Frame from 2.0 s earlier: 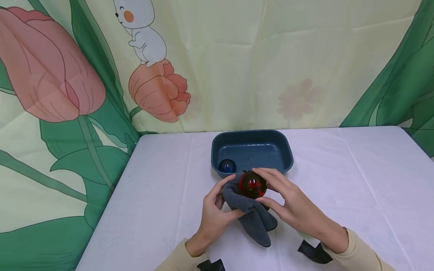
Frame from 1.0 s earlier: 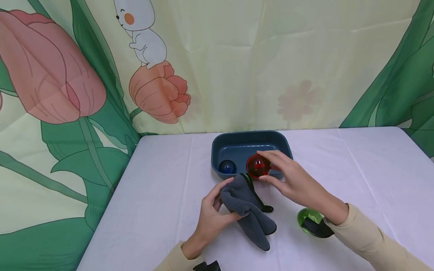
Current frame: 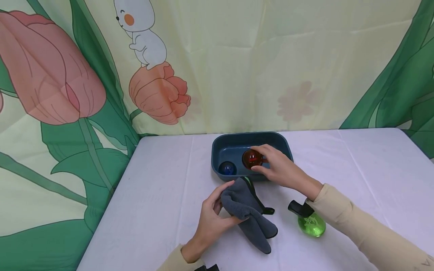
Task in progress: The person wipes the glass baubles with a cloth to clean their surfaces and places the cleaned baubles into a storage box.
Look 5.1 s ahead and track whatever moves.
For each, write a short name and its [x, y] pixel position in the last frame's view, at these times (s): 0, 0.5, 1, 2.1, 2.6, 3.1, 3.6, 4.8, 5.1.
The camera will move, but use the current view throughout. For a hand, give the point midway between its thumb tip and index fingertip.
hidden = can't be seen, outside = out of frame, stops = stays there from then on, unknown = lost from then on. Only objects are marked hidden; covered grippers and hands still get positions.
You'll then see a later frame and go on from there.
red glass bauble: [252, 159] [251, 163] [250, 165] [244, 168] stops
green glass bauble: [312, 224] [312, 224] [312, 224] [312, 224] [312, 224] [312, 224] [312, 224] [308, 218] [295, 210]
right hand: [254, 159] [252, 161] [252, 164] [260, 162] [278, 177] [292, 201] [303, 219] [302, 223] [292, 214]

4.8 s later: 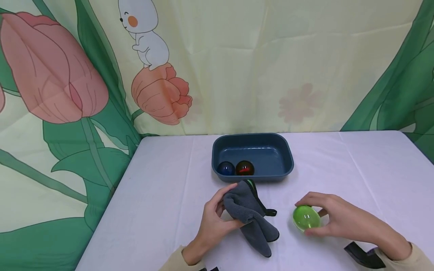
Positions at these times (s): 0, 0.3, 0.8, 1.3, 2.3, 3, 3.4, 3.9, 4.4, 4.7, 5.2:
green glass bauble: [307, 218] [295, 210] [278, 196] [267, 193] [258, 194] [252, 192] stops
right hand: [302, 224] [291, 214] [276, 198] [265, 194] [259, 191] [263, 196] [262, 195] [260, 192] [263, 195] stops

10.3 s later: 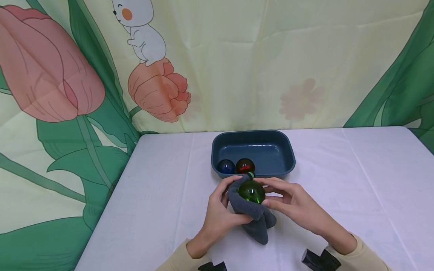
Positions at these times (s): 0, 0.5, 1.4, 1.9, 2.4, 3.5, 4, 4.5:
right hand: [260, 193] [261, 200] [260, 195] [262, 201] [263, 202] [263, 195] [263, 199] [262, 192]

